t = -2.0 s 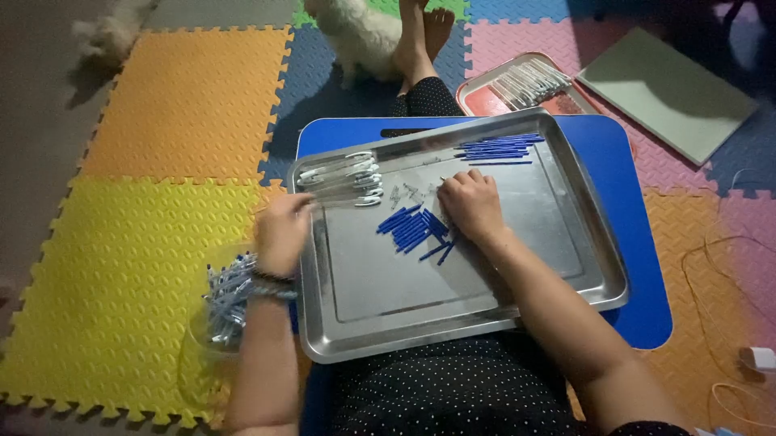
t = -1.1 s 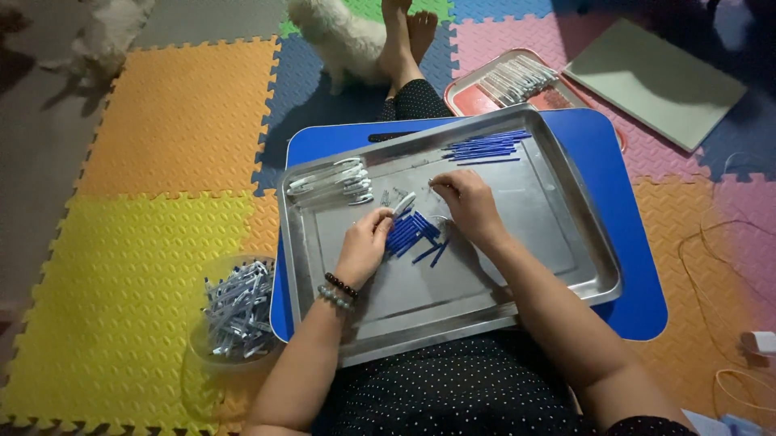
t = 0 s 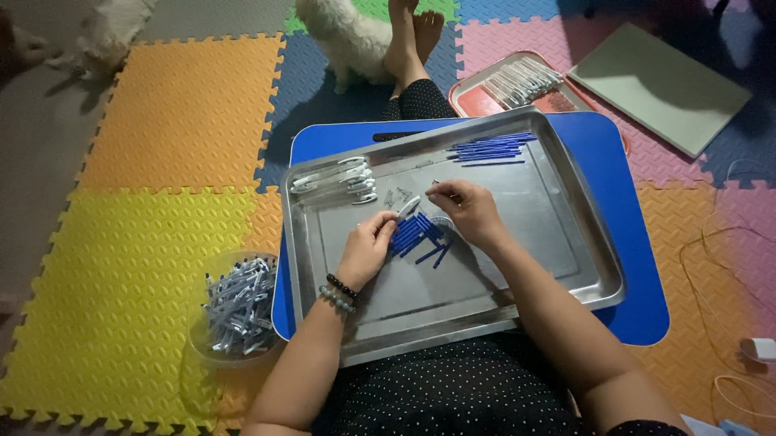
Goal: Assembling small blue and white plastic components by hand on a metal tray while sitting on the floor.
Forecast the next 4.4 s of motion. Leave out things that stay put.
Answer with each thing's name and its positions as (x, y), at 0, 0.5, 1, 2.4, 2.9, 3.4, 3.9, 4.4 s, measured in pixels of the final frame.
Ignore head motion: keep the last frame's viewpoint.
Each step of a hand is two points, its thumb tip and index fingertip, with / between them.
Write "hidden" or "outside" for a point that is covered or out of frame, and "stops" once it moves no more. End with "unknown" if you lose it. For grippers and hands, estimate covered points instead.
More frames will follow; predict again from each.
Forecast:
clear pen barrel with white clip: (401, 213) (405, 217) (386, 203) (393, 210) (368, 197) (385, 204) (399, 209) (406, 217)
pile of short blue plastic tubes: (416, 235) (416, 235) (416, 235) (416, 235) (398, 209) (418, 197) stops
short blue plastic tube: hidden hidden hidden hidden hidden (450, 223) (460, 188) (431, 199)
left hand: (392, 222)/(401, 218) (396, 226)/(402, 220) (385, 210)/(394, 204) (384, 214)/(393, 210) (364, 205)/(371, 195) (376, 213)/(383, 206) (390, 221)/(396, 215) (394, 228)/(400, 221)
right hand: (431, 199)/(428, 191) (428, 201)/(426, 196) (467, 198)/(468, 195) (429, 197)/(428, 166) (395, 224)/(394, 217) (462, 222)/(462, 211) (453, 195)/(451, 188) (436, 197)/(435, 191)

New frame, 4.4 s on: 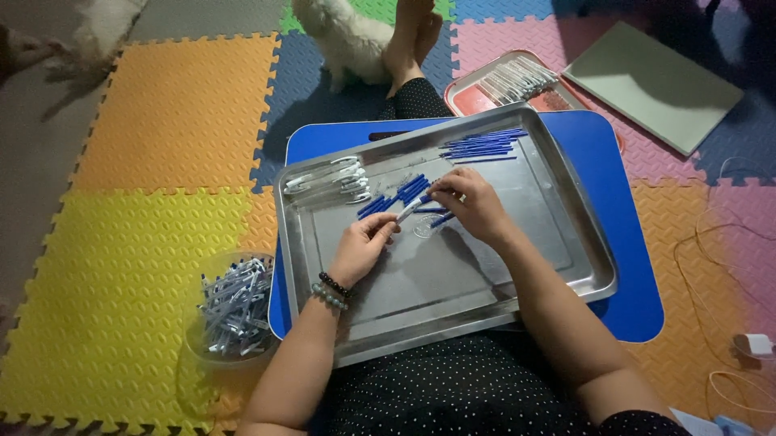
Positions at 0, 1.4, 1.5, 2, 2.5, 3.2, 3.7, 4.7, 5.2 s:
clear pen barrel with white clip: (403, 216) (405, 216) (404, 215) (405, 215) (244, 224) hidden hidden hidden hidden
clear pen barrel with white clip: hidden hidden hidden hidden hidden (334, 179) (384, 201) (410, 204) (382, 191)
left hand: (391, 226)/(397, 219) (394, 227)/(400, 222) (394, 229)/(401, 222) (395, 229)/(401, 221) (242, 245)/(242, 239) (322, 189)/(329, 175) (374, 189)/(343, 174) (401, 223)/(403, 206) (386, 209)/(389, 194)
right hand: (433, 195)/(432, 189) (427, 201)/(421, 196) (425, 201)/(421, 196) (426, 199)/(421, 198) (459, 178)/(461, 176) (461, 180)/(454, 169) (436, 185)/(440, 172) (441, 177)/(434, 178) (500, 144)/(482, 128)

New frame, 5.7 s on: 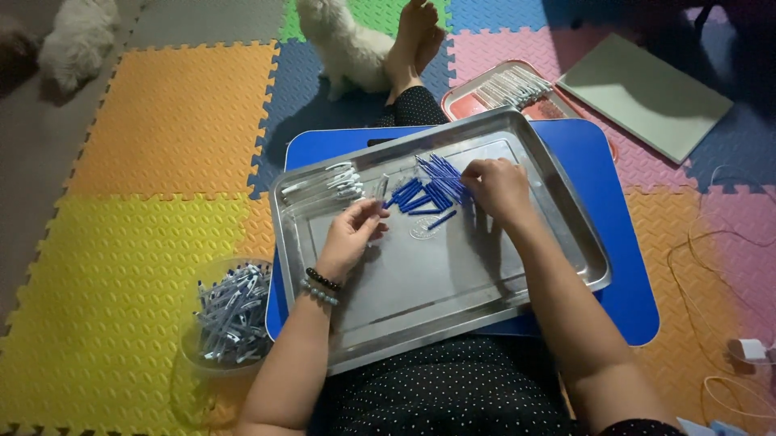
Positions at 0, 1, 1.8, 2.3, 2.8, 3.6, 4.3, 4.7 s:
clear pen barrel with white clip: (381, 197) (382, 207) (377, 206) (395, 210) (400, 215) stops
short blue plastic tube: (441, 220) (441, 220) (441, 227) (439, 190) (427, 200) (429, 201) (426, 206) hidden
left hand: (375, 216)/(379, 201) (373, 223)/(380, 207) (376, 220)/(381, 205) (383, 227)/(390, 213) (385, 231)/(392, 218) (390, 233)/(393, 223) stops
right hand: (466, 180)/(465, 179) (462, 177)/(462, 173) (451, 225)/(450, 221) (442, 195)/(439, 187) (440, 197)/(436, 192) (433, 200)/(435, 195) (430, 205)/(428, 200) (430, 206)/(429, 203)

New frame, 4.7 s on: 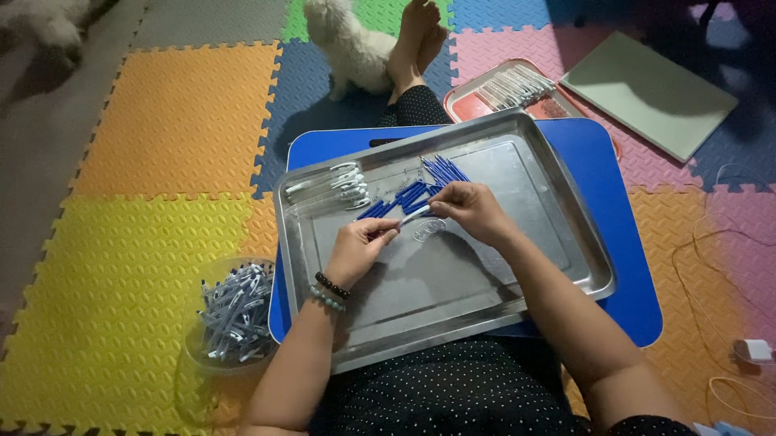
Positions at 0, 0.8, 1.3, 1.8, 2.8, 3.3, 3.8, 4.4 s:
clear pen barrel with white clip: (407, 218) (231, 273) hidden hidden hidden hidden hidden hidden
clear pen barrel with white clip: hidden hidden hidden (342, 189) (409, 221) (406, 223) (392, 207) (393, 213)
left hand: (392, 234)/(398, 225) (230, 291)/(227, 290) (331, 208)/(333, 197) (339, 207)/(342, 194) (406, 241)/(406, 215) (402, 237)/(405, 217) (391, 219)/(393, 205) (391, 225)/(392, 210)
right hand: (434, 206)/(432, 203) (461, 199)/(460, 196) (461, 209)/(458, 204) (454, 200)/(448, 190) (430, 204)/(427, 198) (435, 205)/(426, 198) (458, 197)/(463, 192) (449, 188)/(448, 182)

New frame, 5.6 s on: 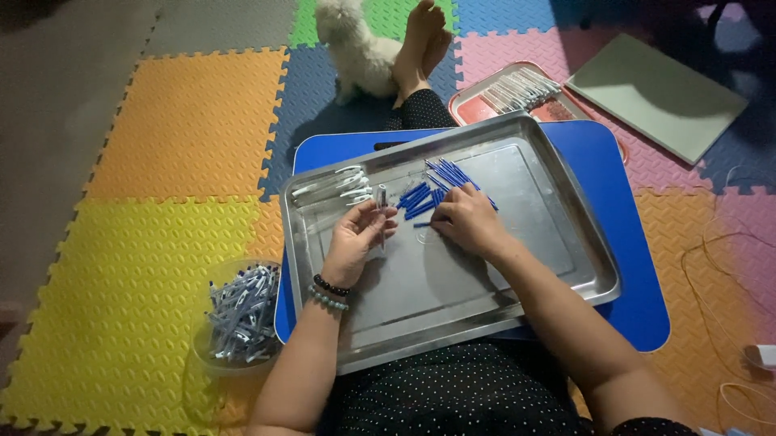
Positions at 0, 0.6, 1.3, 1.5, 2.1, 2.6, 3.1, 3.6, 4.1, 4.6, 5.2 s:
clear pen barrel with white clip: (382, 212) (398, 216) (403, 219) (404, 219) (406, 222) (407, 223) (406, 222) (407, 221) (247, 234) hidden hidden
short blue plastic tube: (426, 225) (437, 194) (428, 204) (428, 205) (425, 213) hidden hidden hidden hidden hidden hidden
left hand: (381, 217)/(382, 202) (394, 227)/(396, 213) (395, 231)/(397, 224) (395, 231)/(397, 225) (398, 234)/(400, 228) (400, 232)/(403, 227) (399, 235)/(402, 227) (401, 234)/(403, 227) (250, 248)/(246, 245) (284, 220)/(282, 208) (342, 222)/(339, 215)
right hand: (436, 223)/(437, 218) (441, 195)/(437, 190) (439, 195)/(441, 191) (439, 199)/(439, 196) (429, 211)/(427, 211) (427, 210)/(426, 211) (426, 209)/(428, 216) (429, 208)/(425, 205) (440, 189)/(436, 186) (435, 174)/(435, 170) (440, 177)/(442, 173)

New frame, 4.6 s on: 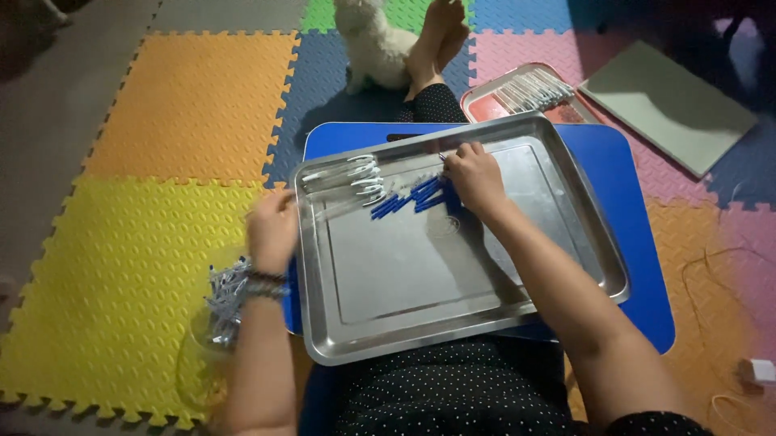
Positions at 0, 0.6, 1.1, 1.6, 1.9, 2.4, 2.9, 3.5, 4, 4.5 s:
clear pen barrel with white clip: hidden (359, 207) (416, 195) (419, 203) (418, 204) (418, 221) (413, 207) (392, 193) (405, 192) (406, 195)
left hand: (295, 205)/(294, 194) (352, 212)/(350, 204) (410, 204)/(414, 194) (409, 213)/(414, 203) (408, 215)/(413, 205) (417, 218)/(422, 214) (410, 213)/(414, 200) (386, 189)/(385, 175) (399, 204)/(401, 192) (399, 206)/(403, 195)
right hand: (450, 169)/(450, 165) (456, 172)/(459, 168) (449, 180)/(449, 173) (449, 185)/(446, 180) (449, 189)/(444, 183) (447, 190)/(442, 184) (459, 185)/(454, 178) (484, 184)/(485, 183) (471, 172)/(470, 169) (480, 169)/(476, 168)

